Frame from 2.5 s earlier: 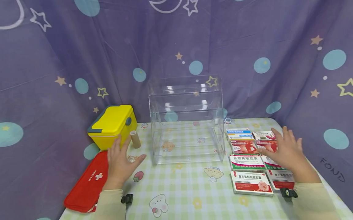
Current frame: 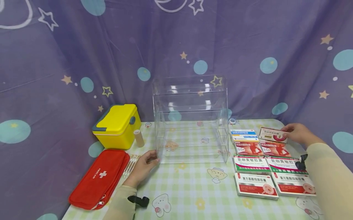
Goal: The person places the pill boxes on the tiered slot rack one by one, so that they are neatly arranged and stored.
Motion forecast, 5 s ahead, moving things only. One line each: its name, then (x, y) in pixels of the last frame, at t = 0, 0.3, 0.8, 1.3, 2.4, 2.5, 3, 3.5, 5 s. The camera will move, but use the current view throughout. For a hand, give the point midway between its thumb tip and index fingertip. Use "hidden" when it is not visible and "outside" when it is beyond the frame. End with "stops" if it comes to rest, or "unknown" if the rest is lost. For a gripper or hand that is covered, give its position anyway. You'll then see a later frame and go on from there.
white pill box with red arc: hidden (276, 108) (216, 70) (178, 81) (169, 86) stops

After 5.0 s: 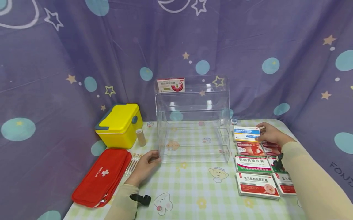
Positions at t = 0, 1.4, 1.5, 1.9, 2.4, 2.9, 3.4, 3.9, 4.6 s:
blue and white pill box: (247, 134) (252, 59) (244, 54) (217, 62) (210, 76) (210, 81) stops
right hand: (252, 133) (263, 66) (255, 60) (227, 60) (219, 70) (219, 73) (226, 74) (254, 106) (275, 136)

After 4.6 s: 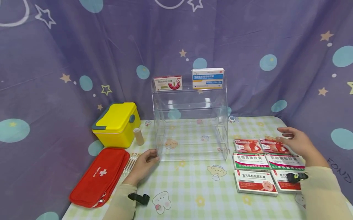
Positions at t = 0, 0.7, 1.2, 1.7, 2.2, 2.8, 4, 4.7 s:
red pill box: (274, 147) (275, 147) (275, 147) (275, 146) (276, 146) (277, 143) (219, 90) (178, 98)
right hand: (273, 133) (273, 143) (274, 145) (276, 141) (282, 139) (284, 139) (230, 92) (183, 94)

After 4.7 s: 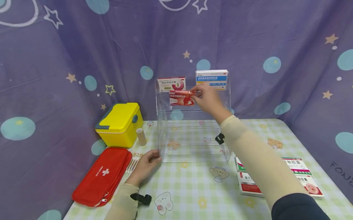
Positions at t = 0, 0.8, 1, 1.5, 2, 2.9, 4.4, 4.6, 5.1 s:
red pill box: (182, 98) (172, 102) stops
right hand: (187, 94) (177, 98) (177, 97) (189, 99) (227, 111) (252, 126) (250, 145) stops

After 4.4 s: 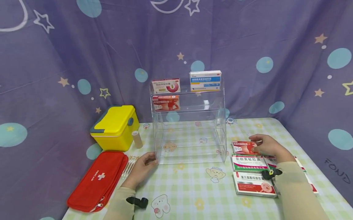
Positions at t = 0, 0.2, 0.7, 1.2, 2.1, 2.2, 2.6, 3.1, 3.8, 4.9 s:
red pill box: (245, 148) (246, 148) (246, 148) (246, 147) (254, 128) (256, 121) (247, 97) (212, 87) (204, 99) (205, 100)
right hand: (246, 144) (246, 146) (246, 144) (249, 142) (259, 126) (262, 121) (257, 98) (221, 83) (211, 94) (211, 94)

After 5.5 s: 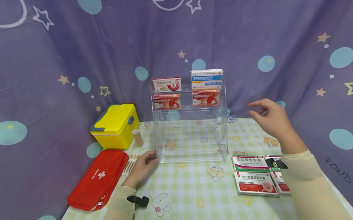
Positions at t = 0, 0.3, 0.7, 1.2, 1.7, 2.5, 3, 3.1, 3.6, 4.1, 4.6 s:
green and white pill box: (275, 163) (275, 163) (275, 163) (287, 164) (288, 161) (285, 153) (284, 143) (284, 137) (259, 116) (205, 119) (181, 117)
right hand: (245, 109) (270, 135) (283, 153) (284, 159) (288, 154) (290, 154) (292, 145) (293, 140) (270, 122) (214, 118) (187, 114)

